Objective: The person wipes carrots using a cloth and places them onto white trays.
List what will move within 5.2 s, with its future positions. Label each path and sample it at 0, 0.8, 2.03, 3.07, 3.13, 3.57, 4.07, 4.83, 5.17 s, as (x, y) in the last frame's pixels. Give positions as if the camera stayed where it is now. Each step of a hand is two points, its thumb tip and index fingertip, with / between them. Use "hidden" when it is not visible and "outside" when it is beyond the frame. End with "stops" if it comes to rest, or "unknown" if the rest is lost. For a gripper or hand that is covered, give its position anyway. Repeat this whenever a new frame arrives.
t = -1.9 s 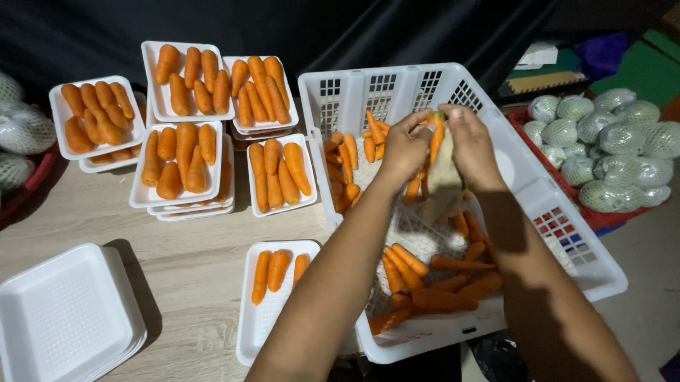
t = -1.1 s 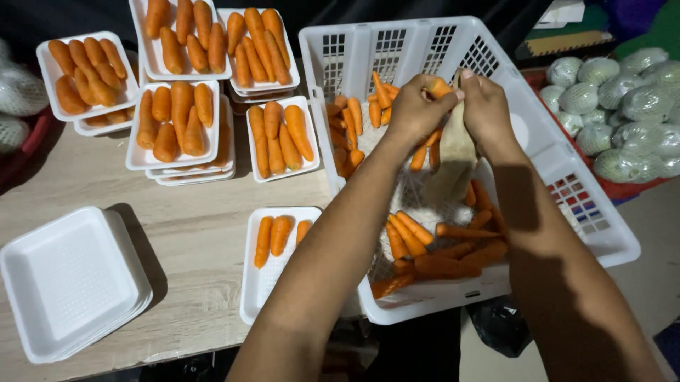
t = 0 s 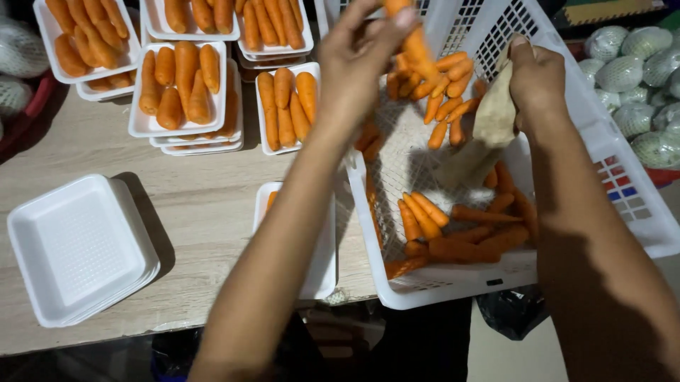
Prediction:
beige cloth: (491, 122) (499, 122) (488, 121) (495, 115) (496, 113) (501, 113) (502, 116) (475, 125) (501, 119)
medium orange carrot: (412, 40) (298, 214) stops
long slender carrot: (483, 215) (483, 215) (483, 215) (483, 215) (499, 214) (480, 155) (450, 65) (481, 66) (512, 80)
left hand: (409, 19)/outside (304, 221)/(294, 202) (308, 227)/(298, 229) (504, 190)/(480, 155) (505, 190)/(493, 152) (506, 147)/(501, 170) (448, 94)/(452, 77) (482, 71)/(492, 59) (502, 85)/(512, 74)
right hand: (520, 37)/(527, 69) (524, 36)/(518, 66) (505, 39)/(508, 67) (514, 27)/(521, 21) (514, 27)/(520, 20) (522, 29)/(529, 31) (539, 24)/(547, 23) (504, 38)/(488, 37) (564, 31)/(543, 40)

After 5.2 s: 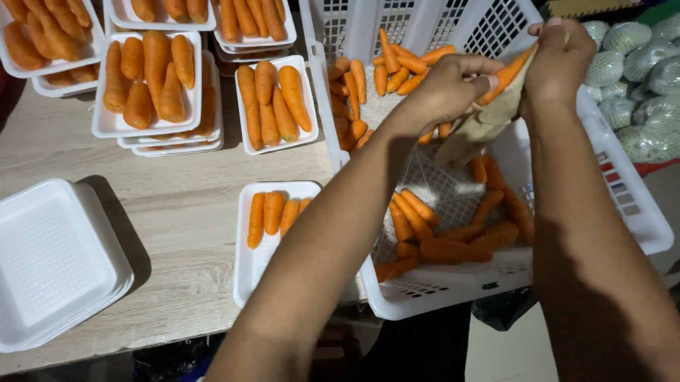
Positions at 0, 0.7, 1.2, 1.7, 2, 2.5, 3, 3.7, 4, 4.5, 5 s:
beige cloth: (491, 115) (472, 118) (472, 119) (491, 94) (474, 108) (497, 90) (451, 117) (457, 117) (454, 107) (472, 92) (464, 95)
long slender carrot: (506, 74) (473, 66) (486, 69) (499, 55) (479, 70) (493, 30) (458, 31) (473, 42) (450, 31) (457, 32) (462, 28)
left hand: (495, 79)/(504, 67) (477, 72)/(479, 54) (476, 88)/(482, 64) (480, 66)/(491, 71) (486, 81)/(488, 69) (471, 50)/(476, 41) (448, 22)/(451, 38) (485, 37)/(473, 30) (442, 23)/(441, 16) (472, 24)/(456, 4) (476, 30)/(473, 1)
right hand: (556, 23)/(534, 33) (492, 35)/(496, 15) (518, 31)/(501, 21) (549, 17)/(524, 20) (500, 30)/(516, 12) (551, 15)/(521, 17) (457, 39)/(452, 32) (503, 29)/(486, 46) (497, 13)/(477, 30) (529, 14)/(501, 30) (508, 26)/(502, 44)

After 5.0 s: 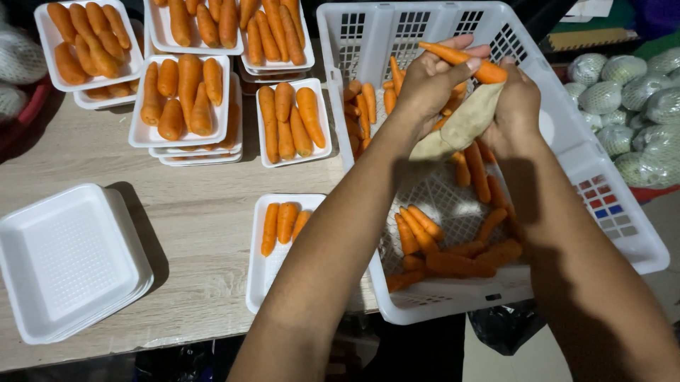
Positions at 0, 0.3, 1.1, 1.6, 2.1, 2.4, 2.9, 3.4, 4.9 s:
beige cloth: (467, 120) (471, 130) (466, 137) (465, 136) (477, 130) (481, 125) (484, 129) (480, 127) (469, 135)
long slender carrot: (465, 62) (465, 53) (319, 262) (322, 245) (322, 239) (322, 236) (322, 236) hidden hidden
tapered carrot with thin tip: (418, 230) (418, 230) (418, 230) (418, 230) hidden hidden hidden (462, 103) (483, 80)
short orange carrot: (426, 223) (426, 223) (426, 223) (426, 223) hidden hidden hidden (446, 92) (463, 86)
left hand: (478, 63)/(475, 38) (470, 48)/(468, 36) (326, 269)/(314, 248) (331, 251)/(314, 247) (480, 166)/(500, 179) (475, 203)/(481, 194) (483, 190)/(480, 195) (463, 94)/(457, 105) (477, 105)/(479, 88)
right hand: (507, 60)/(502, 76) (513, 61)/(505, 79) (510, 58)/(494, 75) (505, 56)/(491, 74) (516, 49)/(520, 65) (510, 51)/(526, 55) (521, 53)/(530, 57) (529, 50)/(523, 43) (512, 59)/(500, 53)

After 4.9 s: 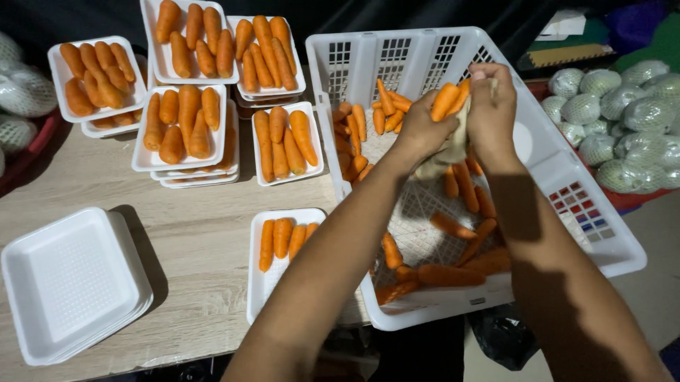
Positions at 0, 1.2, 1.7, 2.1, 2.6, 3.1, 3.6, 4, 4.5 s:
beige cloth: (452, 146) (455, 152) (451, 155) (444, 152) (454, 169) (467, 147) (459, 156) (480, 165) (479, 158)
tapered carrot with thin tip: (460, 95) (440, 99) (438, 87) (463, 81) (470, 95) (476, 106) (471, 113) (466, 121) (457, 133)
short orange carrot: (443, 102) (424, 100) (419, 94) (439, 100) (466, 117) (448, 99) (453, 109) (477, 128) (415, 139)
left hand: (457, 118)/(458, 103) (458, 97)/(446, 115) (462, 97)/(441, 102) (454, 105)/(448, 94) (467, 133)/(470, 117) (468, 108)/(463, 108) (469, 124)/(462, 108) (487, 145)/(477, 132) (437, 150)/(435, 129)
right hand: (484, 76)/(474, 71) (481, 76)/(471, 86) (478, 76)/(465, 85) (483, 75)/(476, 60) (484, 97)/(475, 91) (518, 77)/(499, 83) (477, 89)/(480, 76) (499, 98)/(496, 94) (502, 103)/(499, 101)

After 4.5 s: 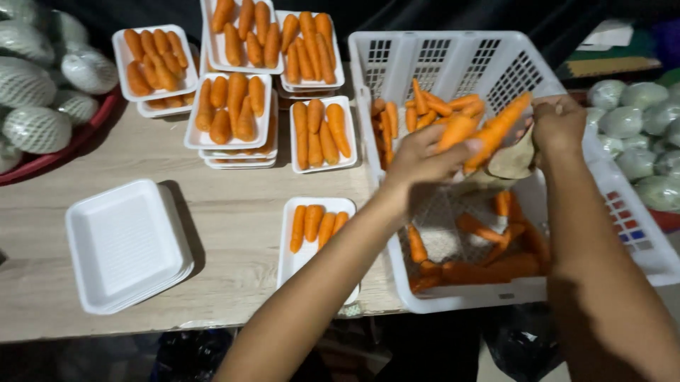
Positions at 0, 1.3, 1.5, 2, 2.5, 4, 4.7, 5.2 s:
beige cloth: (510, 161) (503, 165) (499, 163) (514, 141) (470, 162) (498, 162) (521, 164) (511, 164)
tapered carrot with thin tip: (497, 129) (313, 255) (314, 258) (314, 266) stops
short orange carrot: (456, 133) (308, 277) (305, 262) (527, 93) hidden (511, 118) (527, 120) (521, 120)
left hand: (476, 144)/(474, 126) (325, 281)/(302, 274) (316, 260)/(312, 249) (525, 82)/(524, 102) (479, 90)/(488, 108) (509, 105)/(502, 115) (508, 121)/(518, 108) (512, 128)/(534, 109)
right hand: (539, 108)/(537, 106) (533, 103)/(525, 106) (531, 103)/(523, 103) (553, 81)/(536, 78) (502, 81)/(494, 63) (524, 86)/(499, 103) (545, 87)/(535, 102) (528, 84)/(512, 95)

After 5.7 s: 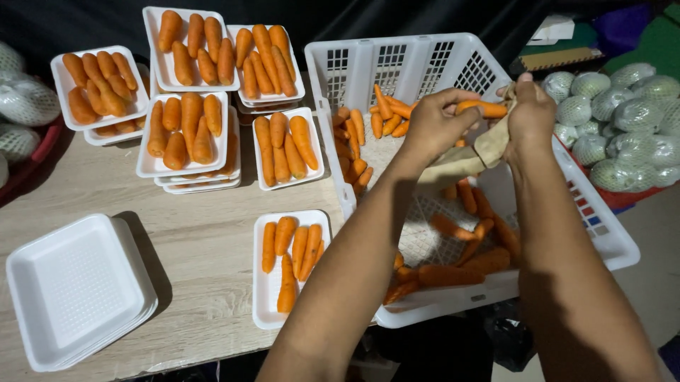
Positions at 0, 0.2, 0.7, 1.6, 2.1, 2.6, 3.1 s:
beige cloth: (480, 152) (480, 150) (481, 154) (479, 154) (512, 127) (485, 157) (480, 155)
short orange carrot: (481, 109) (483, 105) (477, 109) (486, 117) (488, 143) (273, 266) (271, 293)
left hand: (482, 114)/(483, 98) (472, 111)/(471, 119) (469, 121)/(473, 104) (477, 133)/(463, 134) (473, 172)/(456, 159) (274, 279)/(271, 276) (286, 304)/(263, 292)
right hand: (524, 78)/(504, 93) (527, 73)/(502, 90) (509, 81)/(496, 98) (528, 81)/(500, 98) (559, 82)/(525, 96) (545, 84)/(513, 99) (541, 81)/(511, 96)

